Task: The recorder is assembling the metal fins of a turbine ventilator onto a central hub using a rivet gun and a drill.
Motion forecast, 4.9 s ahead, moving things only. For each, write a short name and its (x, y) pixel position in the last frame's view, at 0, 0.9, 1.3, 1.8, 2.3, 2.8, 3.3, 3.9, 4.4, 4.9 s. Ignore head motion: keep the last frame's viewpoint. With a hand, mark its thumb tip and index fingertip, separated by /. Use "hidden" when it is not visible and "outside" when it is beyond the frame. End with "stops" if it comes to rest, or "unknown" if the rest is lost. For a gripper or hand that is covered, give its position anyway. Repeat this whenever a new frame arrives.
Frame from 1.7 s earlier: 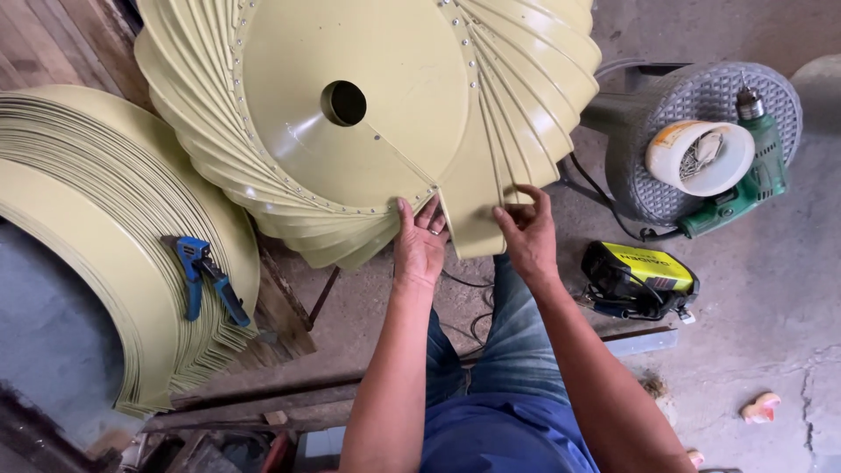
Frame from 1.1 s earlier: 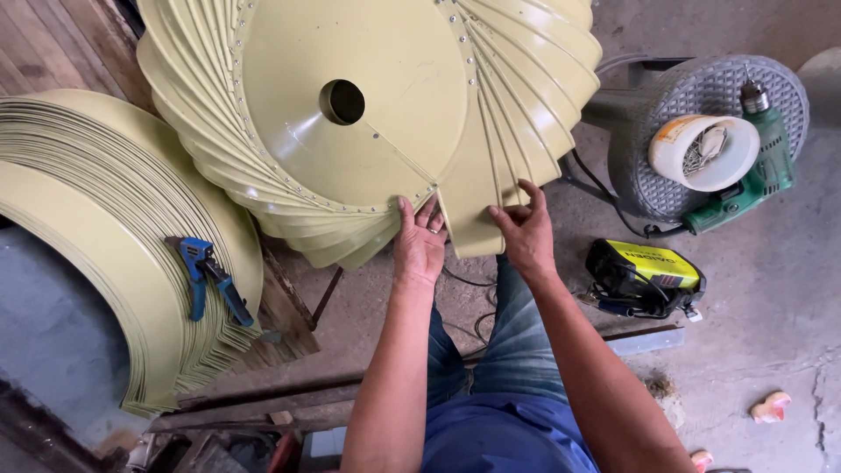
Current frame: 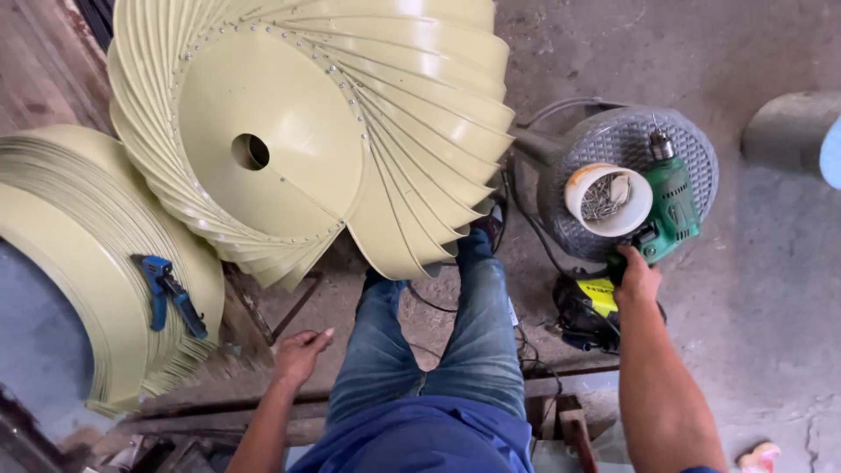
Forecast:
green electric drill: (671, 205) (439, 336) (386, 256) (329, 205) (324, 192) (306, 186) (297, 177) (308, 184) stops
left hand: (331, 332)/(327, 342) (431, 291)/(443, 275) (361, 214)/(339, 161) (368, 191)/(360, 98) (368, 191)/(358, 99) (369, 189)/(358, 99) (369, 191)/(359, 106) stops
right hand: (621, 245)/(637, 240) (482, 363)/(521, 293) (410, 294)/(454, 257) (361, 241)/(398, 204) (358, 233)/(395, 193) (342, 230)/(373, 191) (333, 220)/(368, 181) (341, 234)/(373, 192) stops

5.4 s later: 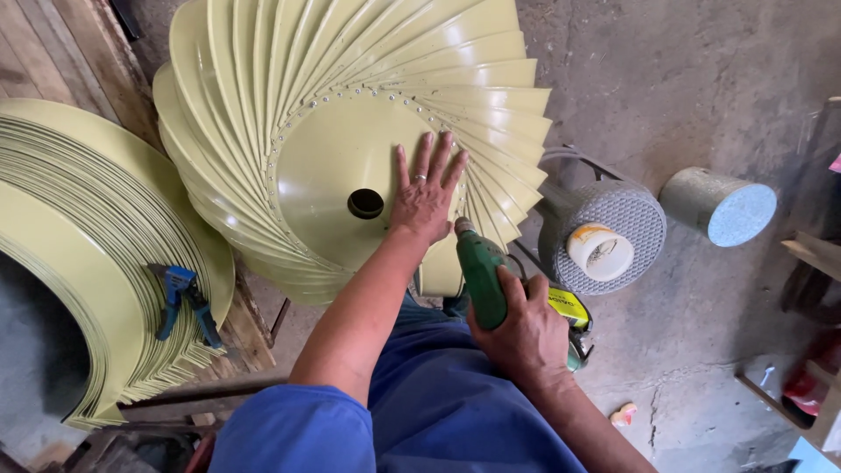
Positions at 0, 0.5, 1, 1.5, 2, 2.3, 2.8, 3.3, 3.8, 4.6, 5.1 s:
green electric drill: (482, 273) (482, 274) (478, 265) (482, 295) (700, 352) (679, 302) (643, 259) (652, 273) stops
blue hand rivet gun: (183, 296) (183, 296) (183, 296) (183, 296) (183, 296) (183, 296) (183, 296) (183, 296) (183, 296) (462, 315) (473, 290)
left hand: (450, 228)/(464, 150) (449, 229)/(464, 150) (451, 227)/(464, 152) (451, 240)/(465, 154) (469, 244)/(481, 158) (469, 249)/(477, 158) (461, 244)/(466, 154) (361, 266)/(346, 272) (211, 314)/(186, 308) (451, 319)/(434, 300) (468, 294)/(461, 290)
right hand: (472, 307)/(502, 268) (471, 305)/(501, 266) (467, 299)/(494, 259) (475, 326)/(504, 276) (727, 365)/(716, 353) (703, 306)/(672, 295) (661, 270)/(640, 270) (597, 302)/(596, 302) (439, 344)/(446, 336) (460, 318)/(455, 296) (469, 290)/(471, 278)

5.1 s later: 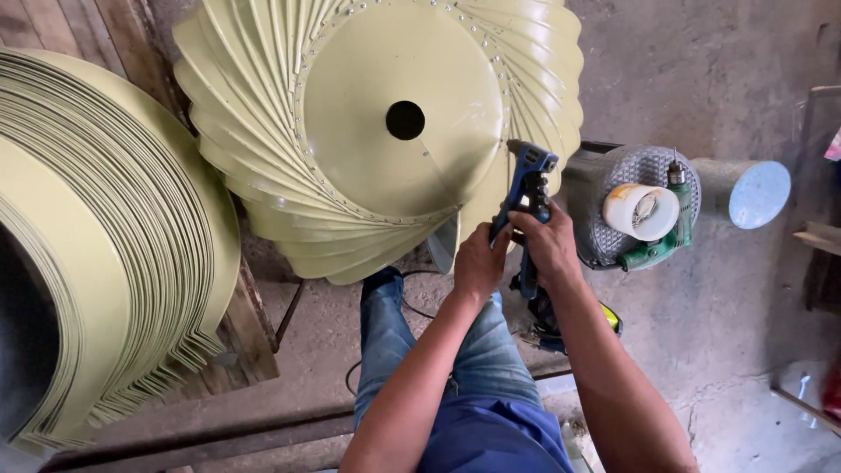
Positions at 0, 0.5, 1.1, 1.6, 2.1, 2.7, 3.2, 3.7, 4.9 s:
blue hand rivet gun: (526, 197) (528, 189) (515, 192) (516, 185) (513, 176) (520, 188) (527, 189) (593, 270) (545, 256)
left hand: (509, 229)/(496, 235) (528, 219)/(531, 240) (501, 230)/(516, 245) (521, 239)/(513, 216) (492, 221)/(488, 235) (499, 222)/(501, 245) (508, 232)/(501, 211) (566, 296)/(544, 286) (547, 285)/(529, 274)
right hand: (514, 213)/(513, 204) (515, 201)/(520, 203) (504, 205)/(527, 205) (500, 194)/(498, 193) (496, 193)/(501, 197) (507, 191)/(529, 202) (507, 198)/(511, 205) (612, 258)/(610, 241) (598, 210)/(605, 195)

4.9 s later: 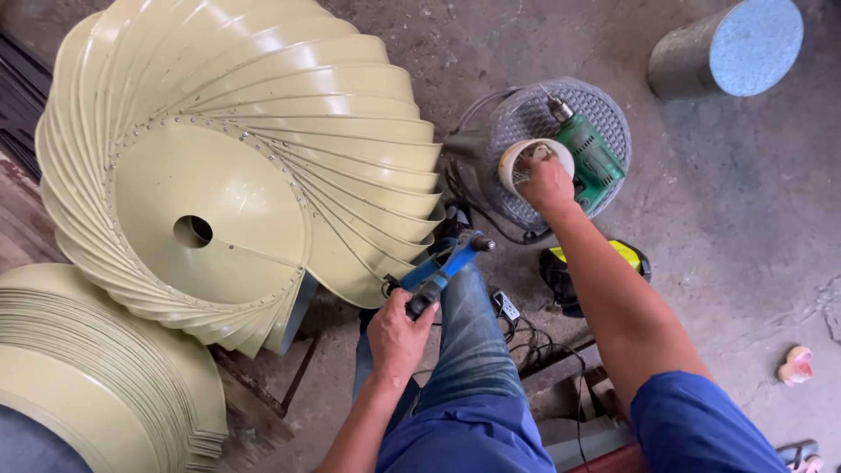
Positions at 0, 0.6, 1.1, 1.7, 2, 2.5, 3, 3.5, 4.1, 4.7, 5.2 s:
blue hand rivet gun: (440, 269) (438, 270) (426, 300) (413, 311) (414, 305) (412, 309) (413, 276) (402, 303) (394, 311) (396, 325) (384, 342)
small metal rivet: hidden (542, 202) (491, 339) (473, 369) (477, 362) (474, 345) (458, 342) (439, 338) (413, 374) (408, 377) hidden
left hand: (435, 305)/(410, 301) (428, 309)/(403, 302) (410, 364)/(384, 353) (398, 381)/(368, 371) (398, 379)/(371, 369) (396, 383)/(371, 374) (400, 388)/(365, 381) (374, 381)/(355, 389) (369, 391)/(351, 403) (383, 405)/(360, 415) (360, 470)/(334, 471)
right hand: (521, 179)/(522, 159) (557, 199)/(559, 195) (503, 346)/(506, 337) (488, 375)/(494, 367) (488, 370)/(493, 361) (490, 350)/(496, 348) (404, 293)/(390, 303) (458, 335)/(466, 323) (414, 375)/(429, 371) (412, 380)/(425, 374) (387, 403)/(363, 360)

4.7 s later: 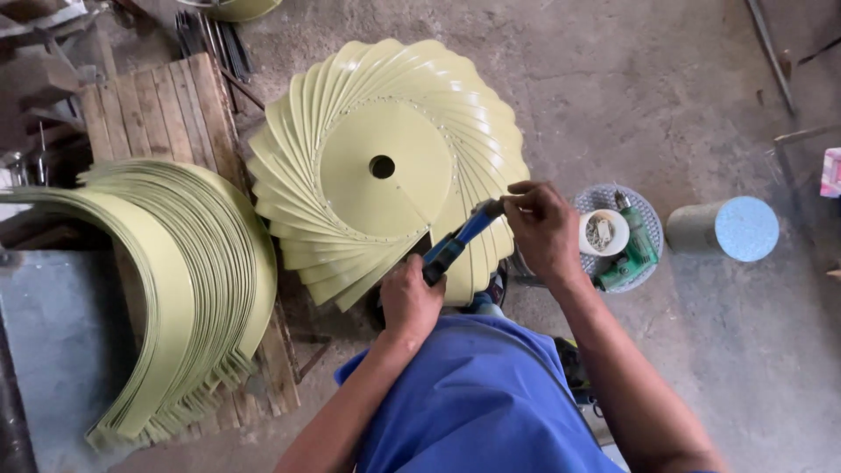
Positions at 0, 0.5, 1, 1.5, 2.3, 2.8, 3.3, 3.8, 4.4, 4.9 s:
blue hand rivet gun: (459, 240) (455, 236) (368, 234) (244, 261) (237, 264) stops
left hand: (441, 273)/(424, 269) (432, 277)/(409, 274) (323, 268)/(298, 264) (226, 286)/(210, 279) (202, 304)/(150, 310) (196, 306)/(147, 306) (194, 309)/(148, 304) (190, 303)/(179, 306) (168, 299)/(168, 303) (188, 285)/(171, 291)
right hand: (508, 200)/(517, 201) (453, 260)/(448, 222) (355, 265)/(365, 254) (502, 310)/(508, 311) (504, 295)/(509, 297) (529, 318)/(531, 316) (526, 325)/(527, 317) (512, 313)/(518, 314) (522, 334)/(527, 336) (538, 341)/(543, 343)

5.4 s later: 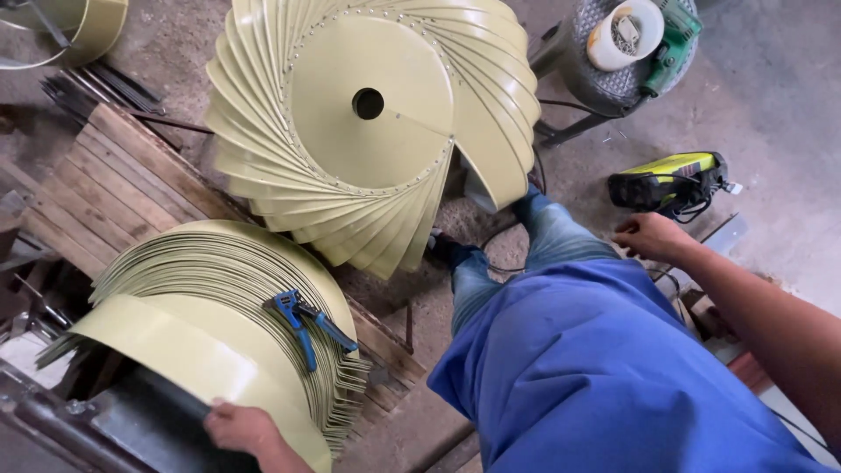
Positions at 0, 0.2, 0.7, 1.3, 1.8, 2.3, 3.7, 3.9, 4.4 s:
curved pale yellow metal fin: (197, 357) (159, 398) (432, 166) (672, 58) (573, 141) (525, 179) (510, 103) (522, 90) (511, 103)
left hand: (211, 399)/(224, 410) (181, 467)/(205, 464) (388, 325)/(404, 339) (588, 235)/(560, 239) (560, 133)/(546, 161) (512, 184)/(504, 205) unknown
right hand: (613, 238)/(618, 236) (601, 219)/(605, 218) (644, 54)/(584, 92) outside (590, 123)/(582, 145) (539, 139)/(528, 155) (490, 62)/(498, 81) (504, 57)/(506, 80) (494, 71)/(509, 78)

